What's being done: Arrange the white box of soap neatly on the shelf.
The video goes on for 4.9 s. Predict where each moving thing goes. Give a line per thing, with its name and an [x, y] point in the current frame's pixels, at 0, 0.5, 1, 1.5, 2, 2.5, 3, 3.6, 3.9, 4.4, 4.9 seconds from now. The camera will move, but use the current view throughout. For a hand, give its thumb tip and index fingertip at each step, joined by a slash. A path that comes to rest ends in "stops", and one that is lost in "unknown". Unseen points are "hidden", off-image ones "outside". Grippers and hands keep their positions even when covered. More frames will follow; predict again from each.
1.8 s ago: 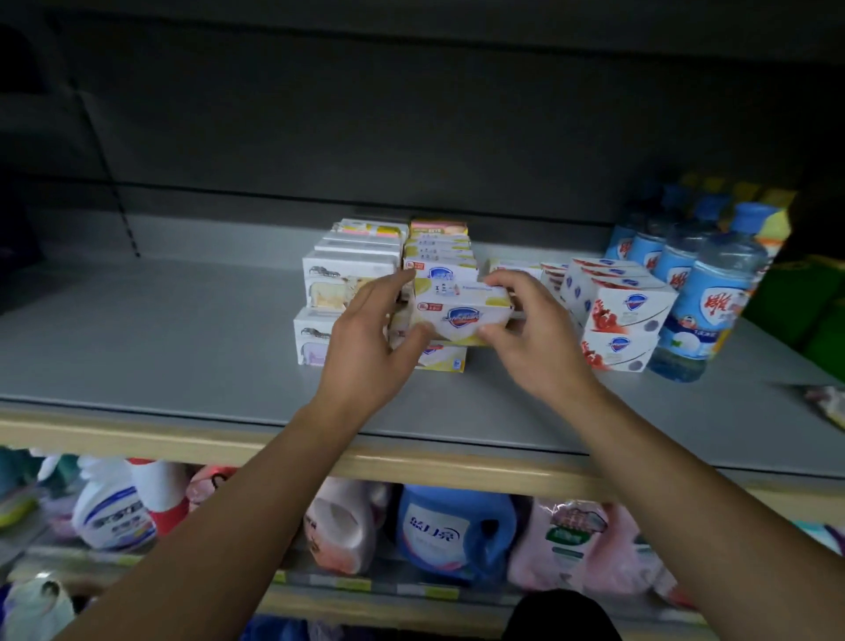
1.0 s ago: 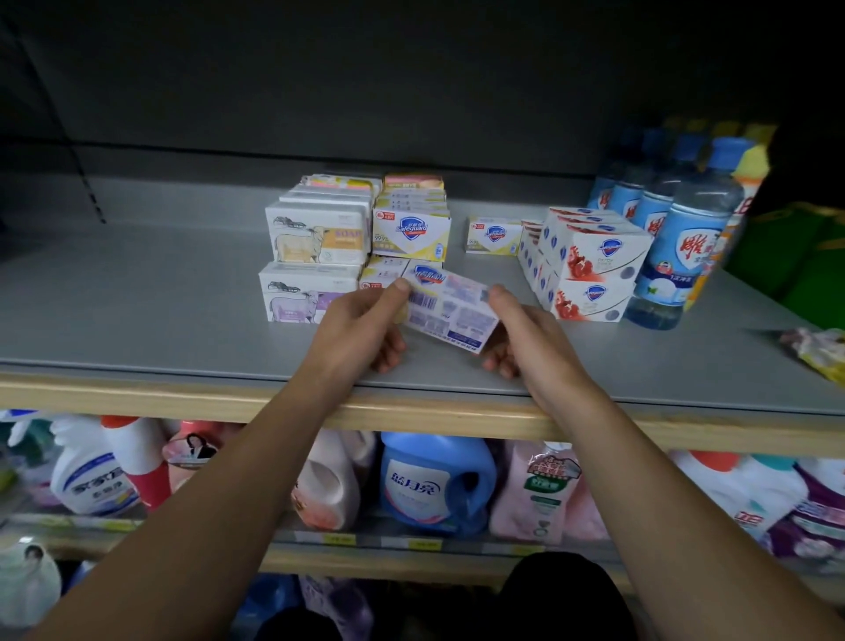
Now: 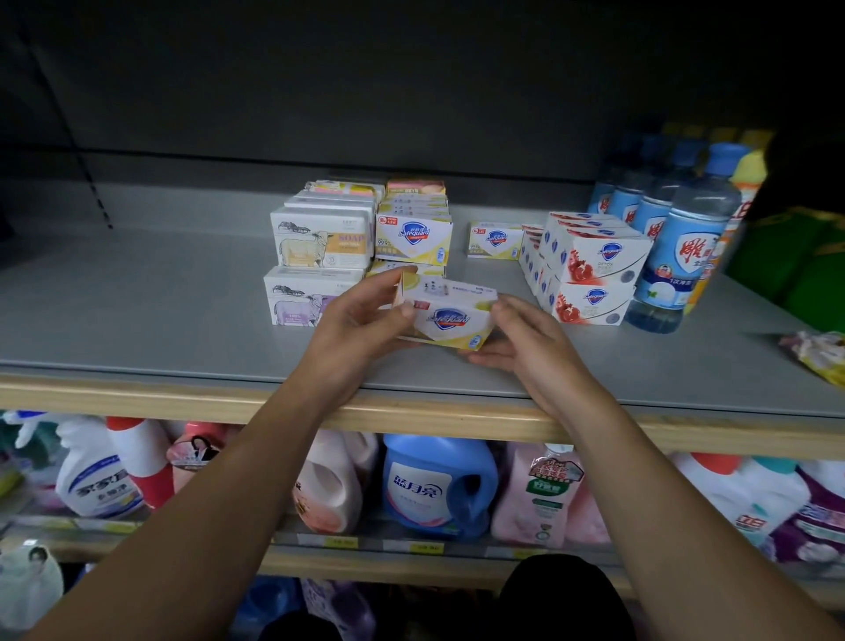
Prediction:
white and yellow Safeguard soap box: [446, 313] [446, 313] [510, 343] [508, 293] [500, 256] [501, 248] stops
white and yellow Safeguard soap box: [389, 280] [389, 280] [389, 280] [389, 280] [389, 280] [389, 280] [389, 280] [400, 297] [400, 306] [386, 307] [405, 294]
left hand: [414, 313]/[415, 274] [420, 318]/[423, 288] [504, 349]/[507, 304] [507, 293]/[515, 263] [499, 253]/[504, 229] [501, 242]/[503, 222] [526, 233]/[514, 214] [355, 301]/[359, 277] [377, 305]/[375, 275] [358, 278]/[367, 296] [353, 269]/[366, 309]
right hand: [486, 305]/[469, 304] [478, 322]/[471, 299] [583, 297]/[575, 282] [581, 247]/[592, 217] [584, 247]/[588, 224] [584, 248]/[590, 225] [582, 242]/[588, 223] [419, 313]/[417, 275] [425, 311]/[420, 291] [404, 334]/[408, 275] [436, 280]/[422, 302]

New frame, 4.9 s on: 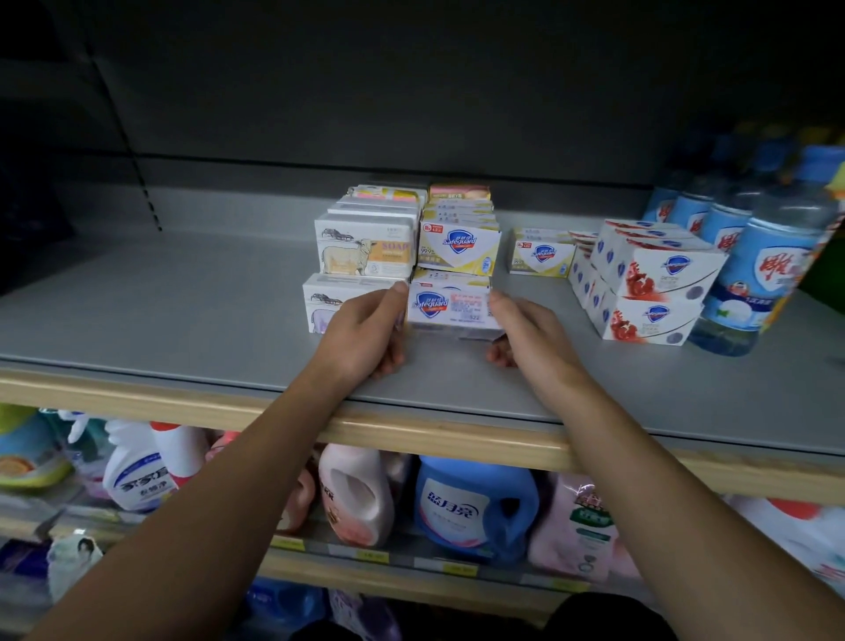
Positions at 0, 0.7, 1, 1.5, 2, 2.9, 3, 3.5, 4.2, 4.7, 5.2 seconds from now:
white and yellow Safeguard soap box: [452, 308] [448, 314] [470, 334] [506, 344] [550, 306] [552, 260] [567, 260] [547, 264] stops
white and yellow Safeguard soap box: [452, 280] [452, 280] [452, 280] [452, 280] [452, 280] [452, 280] [452, 280] [452, 280] [448, 307] [456, 332] [468, 320]
left hand: [398, 280]/[408, 321] [420, 327]/[421, 276] [437, 331]/[430, 308] [508, 340]/[506, 308] [554, 295]/[553, 272] [559, 251]/[553, 231] [569, 242]/[562, 219] [422, 292]/[417, 274] [399, 311]/[385, 293] [419, 321]/[412, 295] [438, 302]/[429, 332]
right hand: [486, 295]/[468, 316] [470, 327]/[465, 296] [484, 326]/[486, 300] [622, 273]/[636, 240] [628, 271]/[643, 235] [627, 271]/[641, 232] [627, 269]/[639, 231] [507, 296]/[505, 264] [470, 304]/[468, 280] [489, 312]/[484, 295] [507, 323]/[498, 312]

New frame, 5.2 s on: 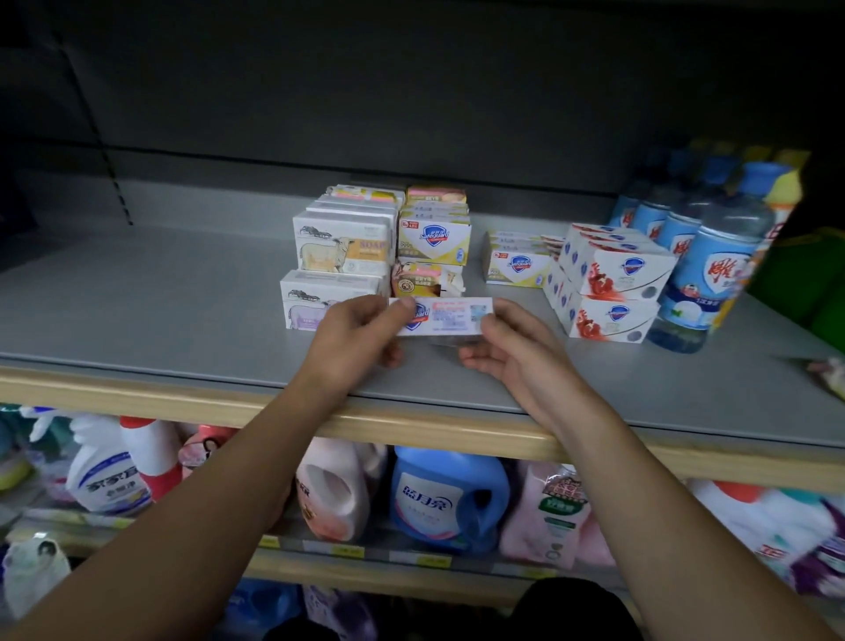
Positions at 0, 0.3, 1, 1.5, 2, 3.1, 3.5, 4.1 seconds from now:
white and yellow Safeguard soap box: [442, 316] [446, 326] [442, 327] [502, 300] [530, 317] [515, 272] [522, 269] [522, 269]
white and yellow Safeguard soap box: [437, 246] [437, 246] [437, 246] [437, 246] [449, 324] [449, 324] [451, 324] [470, 306]
left hand: [413, 297]/[405, 328] [414, 295]/[419, 336] [419, 340]/[413, 285] [455, 304]/[445, 272] [444, 330]/[440, 311] [444, 328]/[440, 310] [446, 327]/[442, 306] [455, 320]/[449, 277]
right hand: [479, 319]/[470, 309] [483, 308]/[470, 319] [452, 349]/[456, 298] [515, 313]/[519, 271] [536, 327]/[542, 288] [506, 305]/[520, 253] [482, 285]/[477, 268] [512, 281]/[484, 296]

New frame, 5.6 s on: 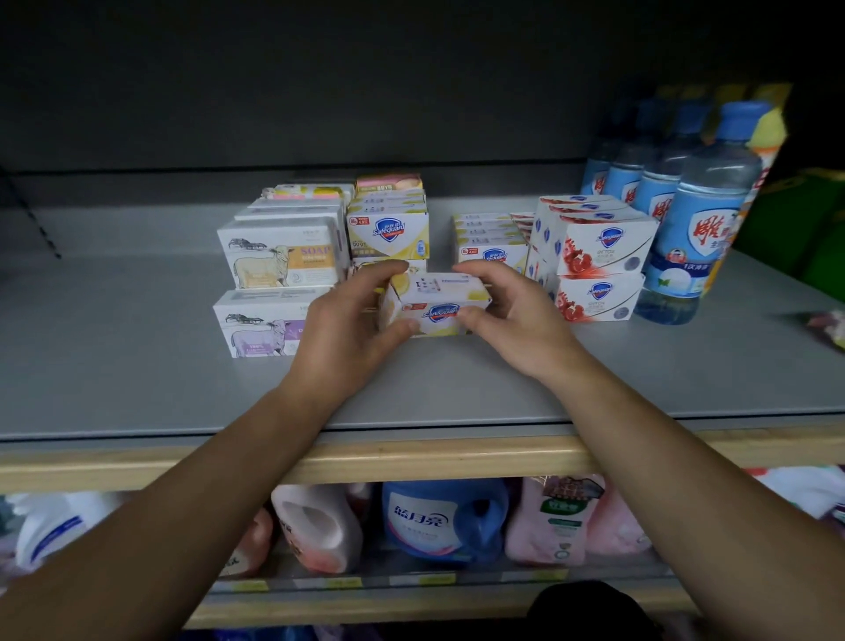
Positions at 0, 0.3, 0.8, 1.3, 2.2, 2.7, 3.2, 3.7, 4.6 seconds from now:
white and yellow Safeguard soap box: [437, 304] [439, 296] [477, 308] [485, 290] [491, 271] stops
yellow and pink soap packet: [388, 267] [388, 267] [388, 267] [388, 267] [388, 267] [373, 288] [454, 322] [469, 340] [644, 340]
left hand: [414, 320]/[404, 267] [417, 321]/[411, 269] [374, 292]/[362, 294] [376, 301]/[363, 292] [372, 299]/[364, 298] [356, 295]/[357, 288] [437, 319]/[441, 279] [443, 317]/[448, 300] [600, 330]/[612, 315]
right hand: [459, 313]/[453, 270] [449, 322]/[449, 269] [486, 304]/[486, 264] [483, 332]/[486, 264] [475, 309]/[491, 249] [404, 305]/[407, 274] [477, 316]/[471, 294] [474, 379]/[474, 277] [632, 380]/[646, 256]

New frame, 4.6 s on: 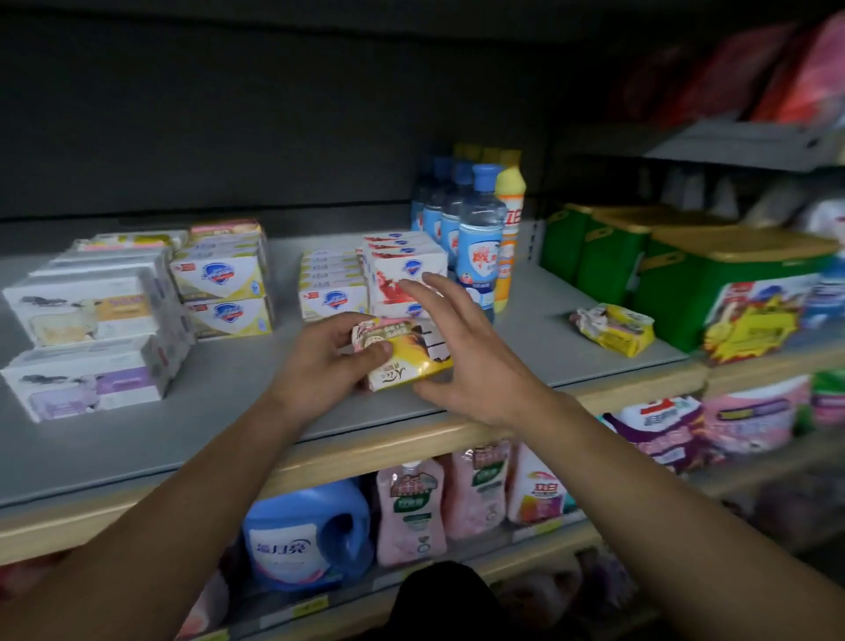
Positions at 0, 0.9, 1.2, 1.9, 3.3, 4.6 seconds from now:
yellow and pink soap packet: [403, 350] [611, 306] [609, 306] [586, 310] stops
white and yellow Safeguard soap box: [218, 276] [218, 276] [218, 276] [218, 276] [261, 355] [263, 356]
left hand: [387, 346]/[391, 333] [500, 377]/[483, 351] [493, 377]/[482, 350] [222, 328]/[219, 305] [183, 356]/[180, 323] [216, 331]/[235, 348]
right hand: [414, 383]/[404, 285] [608, 314]/[635, 299] [606, 312]/[635, 302] [317, 351]/[325, 311] [271, 367]/[271, 321] [293, 356]/[292, 323]

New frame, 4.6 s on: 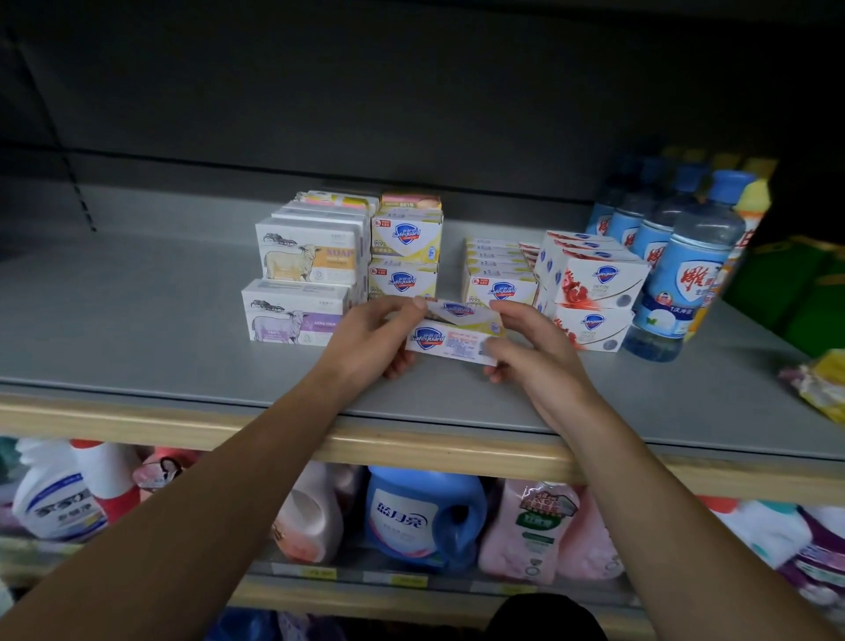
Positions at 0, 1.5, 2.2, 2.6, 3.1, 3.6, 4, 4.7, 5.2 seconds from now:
white and yellow Safeguard soap box: [453, 332] [470, 340] [504, 305] stops
white and yellow Safeguard soap box: [403, 283] [403, 283] [403, 283] [403, 283] [403, 283] [398, 280] [400, 295] [444, 336] [464, 347]
left hand: [419, 298]/[427, 317] [453, 346]/[458, 310] [495, 303]/[494, 273] [498, 306]/[495, 265] [332, 288]/[327, 263] [313, 306]/[311, 294] [316, 302]/[312, 293] [417, 330]/[414, 288] [438, 311]/[443, 332]
right hand: [484, 339]/[484, 306] [567, 375]/[581, 363] [568, 375]/[579, 358] [568, 374]/[580, 357] [460, 345]/[467, 313] [392, 293]/[402, 254] [403, 293]/[415, 263] [456, 323]/[455, 307] [491, 350]/[493, 327]

